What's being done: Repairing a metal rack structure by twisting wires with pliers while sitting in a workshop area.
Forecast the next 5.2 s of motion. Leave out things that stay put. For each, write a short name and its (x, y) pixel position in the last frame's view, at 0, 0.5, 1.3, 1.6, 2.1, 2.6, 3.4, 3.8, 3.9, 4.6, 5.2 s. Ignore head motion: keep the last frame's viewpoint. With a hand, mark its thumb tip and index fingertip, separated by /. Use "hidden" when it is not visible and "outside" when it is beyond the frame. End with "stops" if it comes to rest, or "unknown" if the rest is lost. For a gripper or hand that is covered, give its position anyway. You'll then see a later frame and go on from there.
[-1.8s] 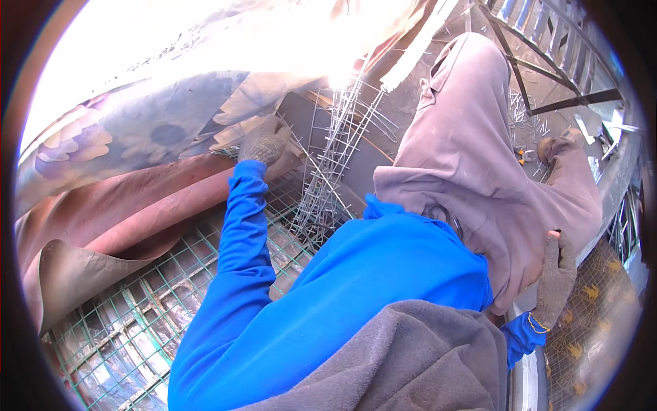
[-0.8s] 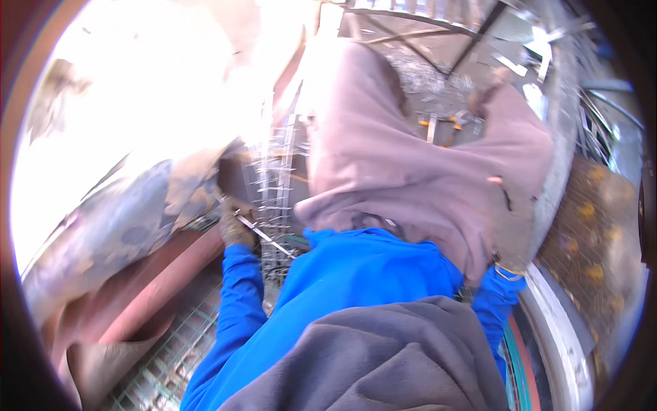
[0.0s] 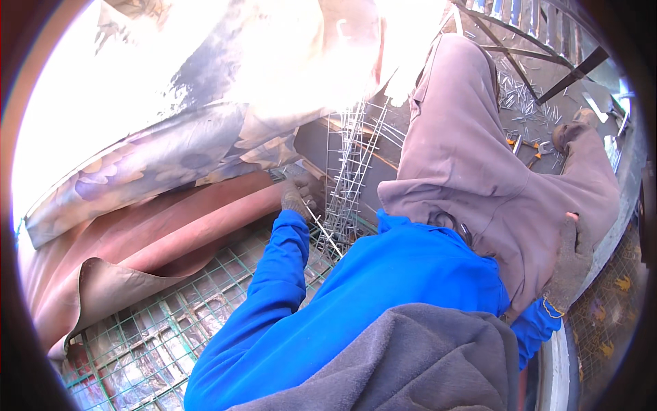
narrow strip of wire mesh: (318, 224) (338, 123) (552, 5) hidden hidden hidden hidden hidden (592, 72) (511, 47) (587, 108)
orange-handled pliers: (538, 149) (538, 149) (538, 149) (538, 149) (538, 149) (538, 146) hidden (637, 152) (628, 147) (569, 104) (578, 111)
left hand: (293, 174)/(303, 180) (313, 134)/(331, 154) unknown
right hand: (566, 226)/(573, 214) (564, 224)/(568, 218) (629, 136)/(622, 141) (561, 133)/(562, 134) (512, 139)/(516, 133) (526, 144)/(534, 139) (621, 160)/(627, 153) (620, 165)/(625, 156) (616, 165)/(614, 152) (551, 145)/(563, 122) (577, 136)/(589, 122)

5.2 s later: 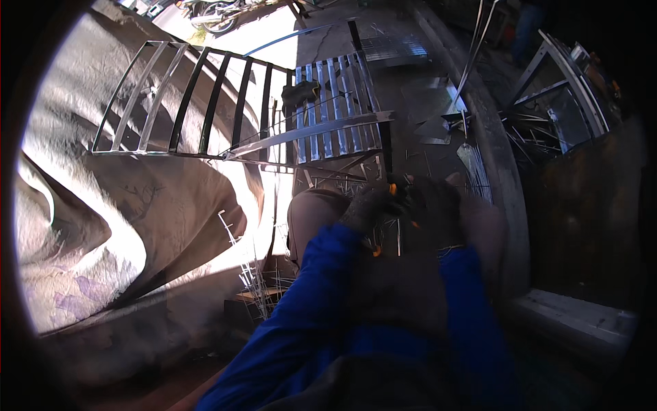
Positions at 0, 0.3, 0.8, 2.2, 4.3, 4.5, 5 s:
narrow strip of wire mesh: (402, 179) (423, 172) (436, 122) (460, 253) (394, 178) (396, 179) (380, 164)
orange-handled pliers: (394, 191) (404, 197) (407, 228) (351, 278) (367, 183) (371, 187) (364, 185)
left hand: (392, 192)/(404, 190) (394, 200)/(409, 196) (406, 251)/(422, 231) (342, 281)/(344, 260) (371, 186)/(373, 182) (374, 193)/(374, 190) (360, 202)/(362, 194)
right hand: (413, 199)/(416, 181) (425, 172)/(430, 172) (447, 146)/(449, 140) (475, 282)/(477, 270) (404, 180)/(405, 181) (400, 186)/(402, 188) (380, 184)/(382, 180)

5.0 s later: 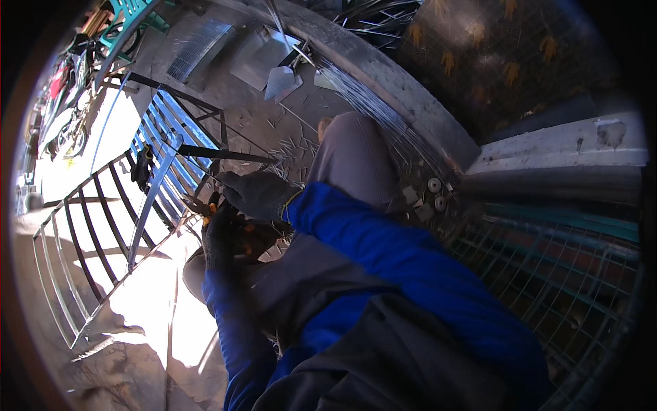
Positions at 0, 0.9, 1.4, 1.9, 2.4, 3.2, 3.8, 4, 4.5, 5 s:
narrow strip of wire mesh: (214, 178) (249, 173) (243, 177) (234, 182) (228, 187) (228, 185) (229, 183) (226, 186) (229, 184) (233, 183)
orange-handled pliers: (208, 213) (242, 211) (230, 220) (223, 231) (220, 240) (228, 242) (236, 241) (239, 242) (257, 241) (259, 248)
left hand: (234, 216)/(234, 205) (252, 212)/(255, 192) (251, 229)/(257, 208) (242, 240)/(244, 219) (236, 247)/(232, 222) (247, 240)/(244, 232) (259, 238)/(259, 234) (260, 242)/(264, 232) (274, 246)/(284, 238) (277, 256)/(284, 247)
right hand: (224, 195)/(230, 186) (261, 162)/(258, 156) (270, 170)/(255, 165) (259, 180)/(253, 177) (251, 183)/(234, 180) (247, 181)/(232, 173) (239, 185)/(229, 170) (243, 187)/(232, 182) (232, 177)/(254, 180) (245, 187)/(243, 182)

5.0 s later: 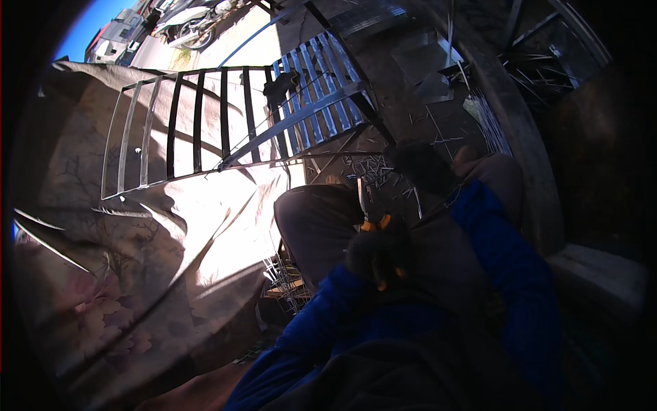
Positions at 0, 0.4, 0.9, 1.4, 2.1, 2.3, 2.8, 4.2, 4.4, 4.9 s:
narrow strip of wire mesh: (378, 153) (373, 155) (384, 156) (381, 156) (392, 155) (390, 155) (372, 159) (364, 160) stops
orange-handled pliers: (373, 222) (369, 224) (381, 231) (378, 229) (345, 221) (346, 214) (369, 221) stops
left hand: (386, 237)/(394, 234) (386, 226)/(385, 222) (394, 240)/(398, 234) (401, 257)/(404, 246) (366, 229)/(360, 215) (364, 224)/(367, 215) (383, 238)/(389, 212) (381, 240)/(386, 225) (381, 239)/(387, 226) (384, 233)/(386, 232)
right hand: (387, 163)/(386, 158) (390, 163)/(378, 151) (389, 153)/(399, 162) (389, 156)/(398, 166) (410, 128)/(421, 137) (406, 136)/(409, 139) (378, 159)/(388, 166) (365, 163)/(379, 179) stops

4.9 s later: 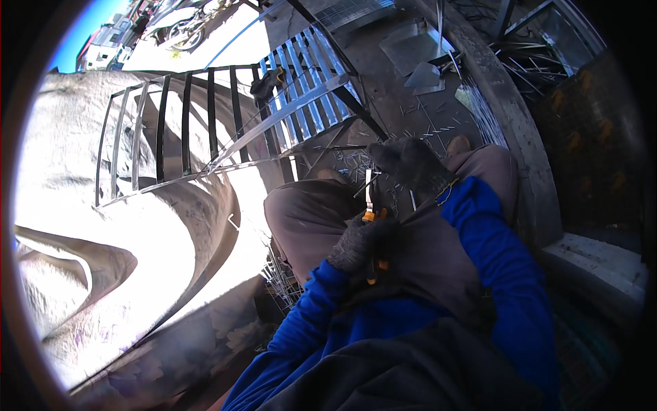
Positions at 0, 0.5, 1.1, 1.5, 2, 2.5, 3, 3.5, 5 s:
left hand: (391, 224)/(392, 223) (388, 217)/(385, 209) (378, 239)/(391, 230) (363, 235)/(375, 225) (363, 235)/(371, 225) (375, 233)/(384, 224) (377, 224)/(385, 218) (380, 224)/(380, 220) (377, 223)/(392, 220)
right hand: (371, 149)/(385, 166) (372, 153)/(384, 156) (366, 158)/(373, 160) (374, 160)/(363, 144) (375, 147)/(379, 143) (369, 146)/(382, 160) (369, 143)/(380, 159) (368, 153)/(380, 163) (379, 161)/(377, 153)

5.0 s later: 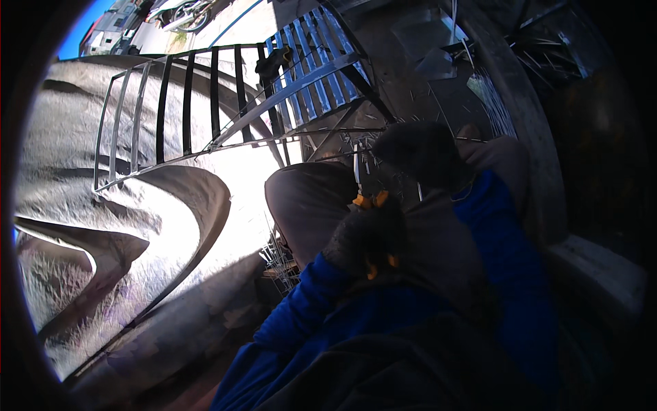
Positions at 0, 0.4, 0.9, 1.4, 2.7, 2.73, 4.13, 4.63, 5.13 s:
narrow strip of wire mesh: (374, 130) (370, 129) (364, 132) (364, 134) (353, 134) (351, 135) (352, 138) (351, 135) (364, 133)
orange-handled pliers: (369, 198) (373, 204) (363, 193) (373, 208) (357, 181) (358, 181) (360, 187) (361, 187) (368, 193)
left hand: (375, 218)/(392, 215) (382, 223)/(394, 223) (376, 201)/(385, 204) (370, 226)/(389, 221) (374, 192)/(379, 198) (375, 191)/(380, 198) (375, 209)/(384, 191) (374, 205)/(382, 196) (383, 209)/(384, 211)
right hand: (381, 155)/(380, 146) (378, 156)/(376, 150) (372, 155)/(369, 150) (368, 160)/(375, 158) (374, 138)/(377, 124) (374, 140)/(376, 126) (373, 154)/(371, 141) (375, 148)/(370, 134) (390, 105)/(382, 110)

